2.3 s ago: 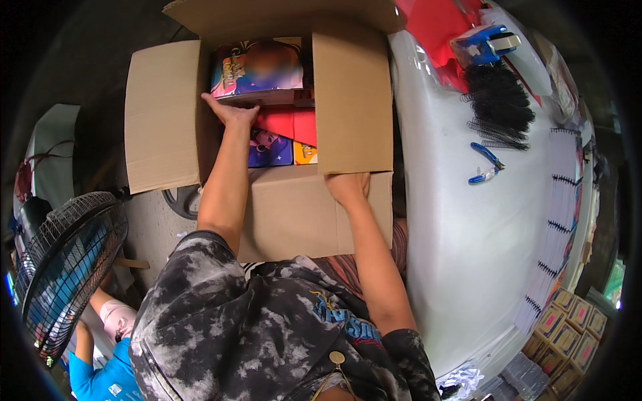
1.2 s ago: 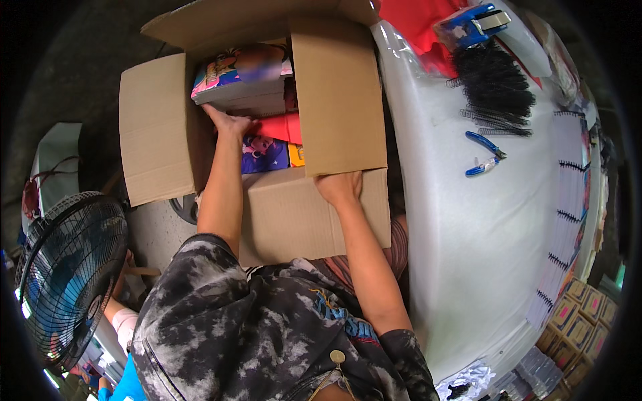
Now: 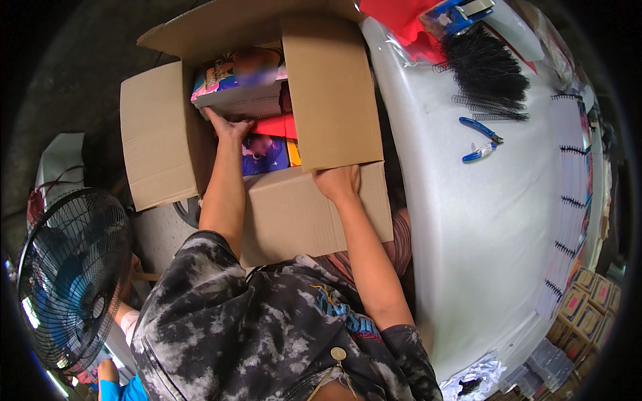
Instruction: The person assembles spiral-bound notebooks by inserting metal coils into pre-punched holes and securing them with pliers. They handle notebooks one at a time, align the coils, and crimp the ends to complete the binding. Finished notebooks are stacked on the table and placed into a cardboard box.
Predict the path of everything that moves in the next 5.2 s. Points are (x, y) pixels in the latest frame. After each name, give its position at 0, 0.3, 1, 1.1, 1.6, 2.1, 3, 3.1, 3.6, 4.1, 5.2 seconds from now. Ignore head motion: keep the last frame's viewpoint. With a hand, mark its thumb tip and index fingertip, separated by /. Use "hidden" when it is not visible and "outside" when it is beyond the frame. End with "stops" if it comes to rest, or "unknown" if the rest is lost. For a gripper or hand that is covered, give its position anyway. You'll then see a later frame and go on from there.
stack of colorful unbound notebooks: (241, 78) (241, 79) (243, 82) (244, 82) (235, 82) (218, 111) (492, 262) (501, 260) (536, 244) (537, 257) (538, 273)
blue-handled pliers: (483, 139) (483, 139) (483, 139) (483, 139) (483, 139) (483, 139) (483, 139) (483, 139) (483, 139) (483, 139) (485, 123)
left hand: (199, 105)/(228, 104) (201, 104)/(230, 109) (218, 92)/(233, 91) (220, 86)/(236, 85) (214, 91)/(227, 83) (171, 142)/(178, 107) (524, 234)/(514, 226) (528, 230)/(521, 222) (544, 239)/(568, 220) (524, 228)/(540, 246) (464, 121)/(466, 108)
right hand: (318, 162)/(323, 150) (317, 161)/(322, 149) (316, 161)/(322, 150) (316, 162)/(323, 148) (315, 166)/(325, 146) (313, 140)/(302, 131) (497, 304)/(492, 269) (503, 307)/(502, 275) (530, 261)/(522, 241) (523, 277)/(517, 250) (460, 308)/(472, 302)

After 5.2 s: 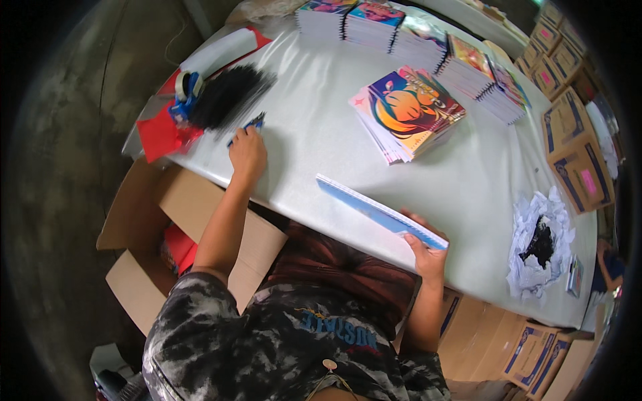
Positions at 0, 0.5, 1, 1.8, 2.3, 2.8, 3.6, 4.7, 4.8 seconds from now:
blue-handled pliers: (252, 124) (401, 89) (396, 89) stops
Glam Girl notebook: (381, 213) (400, 200) (383, 196) (392, 191) (391, 189) (388, 192) (380, 205) (356, 230) (355, 229)
black spiral coil: hidden hidden hidden (341, 128) (338, 136) (293, 160) (339, 159) (298, 165) (290, 163)
left hand: (261, 136)/(255, 128) (391, 86)/(393, 80) (275, 125)/(278, 112) (331, 136)/(339, 130) (335, 136)/(329, 147) (335, 129)/(328, 151) (327, 163)/(335, 148) (323, 243)/(317, 194) (320, 229)/(304, 185)
right hand: (406, 231)/(407, 215) (424, 228)/(428, 212) (405, 223)/(407, 208) (419, 211)/(422, 193) (414, 211)/(418, 193) (412, 217)/(413, 199) (402, 226)/(402, 208) (370, 236)/(375, 219) (366, 238)/(370, 221)

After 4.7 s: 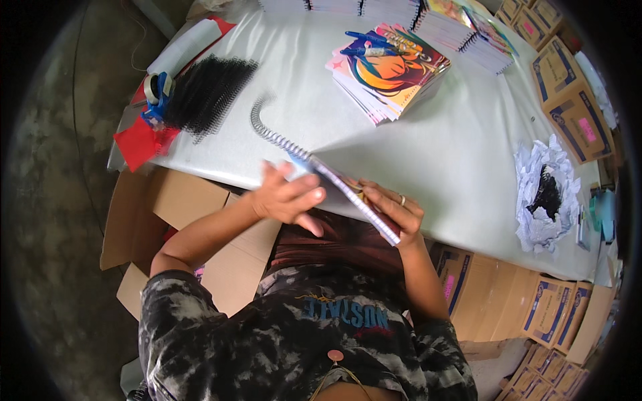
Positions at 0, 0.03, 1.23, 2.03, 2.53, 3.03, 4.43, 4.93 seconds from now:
Glam Girl notebook: (349, 196) (348, 196) (360, 173) (325, 159) (420, 175) (405, 204) (397, 210) (397, 210)
black spiral coil: (277, 138) (268, 138) (303, 124) (312, 152) (428, 183) (449, 187) hidden hidden
left hand: (318, 215)/(301, 166) (313, 201)/(285, 159) (352, 182)/(337, 134) (352, 246)/(368, 205) (386, 248)/(395, 186) (408, 162)/(416, 159) (88, 380)/(90, 394) outside
right hand: (365, 201)/(367, 182) (362, 204)/(362, 185) (363, 183)/(365, 157) (353, 198)/(352, 170) (359, 251)/(376, 182) (420, 174)/(430, 167) (338, 175)/(326, 140) (342, 169)/(330, 136)

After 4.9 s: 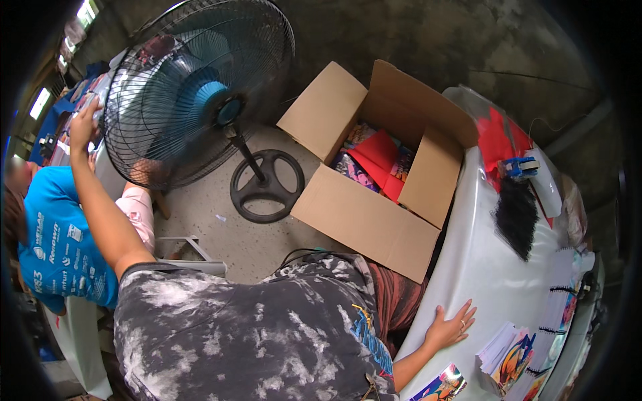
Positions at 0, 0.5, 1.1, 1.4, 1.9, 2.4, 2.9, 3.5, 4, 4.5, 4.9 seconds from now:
Glam Girl notebook: (441, 387) (441, 387) (441, 387) (441, 387) outside outside outside stops
Glam Girl notebook: hidden hidden hidden hidden hidden (532, 367) (459, 377) (466, 353) (473, 366) stops
black pedestal fan with blue blades: (199, 95) (207, 89) (211, 81) (238, 40) stops
left hand: (96, 99)/(102, 103) (179, 57)/(179, 39) (118, 44)/(121, 41) unknown
right hand: (441, 312)/(472, 301) (445, 313)/(474, 303) (439, 310)/(469, 301) (437, 313)/(467, 304) (431, 375)/(448, 380) (422, 390)/(438, 396) outside/(458, 400) (446, 375)/(457, 373) (453, 395)/(468, 392) stops

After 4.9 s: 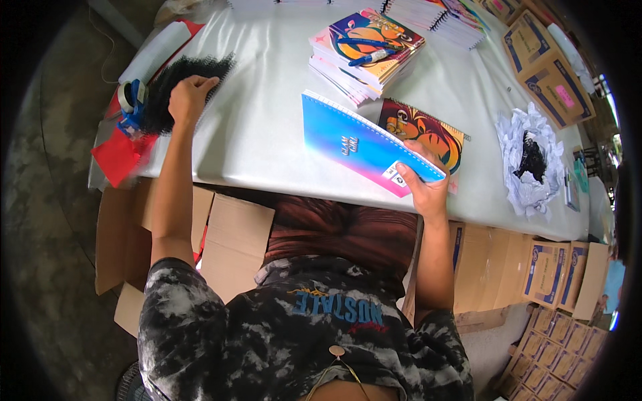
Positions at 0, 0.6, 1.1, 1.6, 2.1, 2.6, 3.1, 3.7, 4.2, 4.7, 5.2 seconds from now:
Glam Girl notebook: (365, 145) (364, 142) (368, 150) (357, 155) (346, 175) (346, 177) (341, 189) (347, 188) (343, 175) (321, 142) (335, 157)
black spiral coil: (209, 84) (295, 99) (285, 95) (300, 103) (269, 96) (264, 114) (288, 137) (304, 135) (300, 125) (312, 120) (324, 141)
left hand: (217, 80)/(208, 84) (291, 97)/(289, 118) (304, 101)/(302, 96) (293, 112)/(303, 94) (307, 188)/(301, 129) (312, 184)/(283, 128) (309, 177)/(249, 97) (333, 198)/(303, 112) (341, 202)/(316, 123) (357, 225)/(366, 152) (390, 59)/(365, 65)
right hand: (400, 166)/(403, 142) (397, 163)/(399, 141) (401, 170)/(398, 151) (389, 179)/(385, 158) (369, 192)/(374, 169) (362, 188)/(365, 170) (354, 194)/(358, 173) (356, 191)/(360, 168) (352, 191)/(357, 166) (353, 184)/(359, 162) (343, 178)/(339, 161)

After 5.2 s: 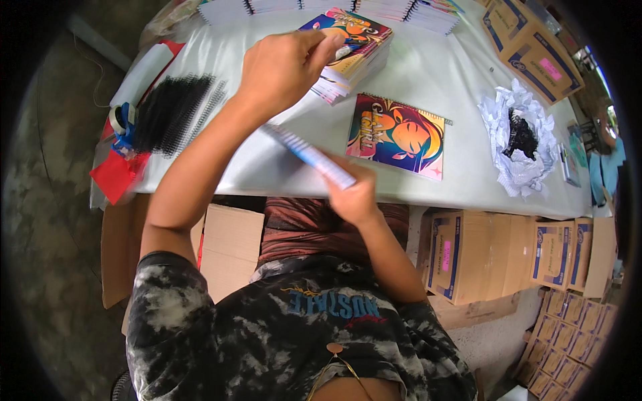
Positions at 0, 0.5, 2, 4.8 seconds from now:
Glam Girl notebook: (306, 155) (325, 170) (353, 183) (424, 127)
black spiral coil: (293, 141) (300, 147) (377, 143) (404, 146)
left hand: (342, 52)/(322, 62) (344, 164)/(307, 65) (341, 133)/(352, 126) outside
right hand: (316, 175)/(310, 159) (335, 170)/(328, 142) (358, 145)/(361, 137) unknown

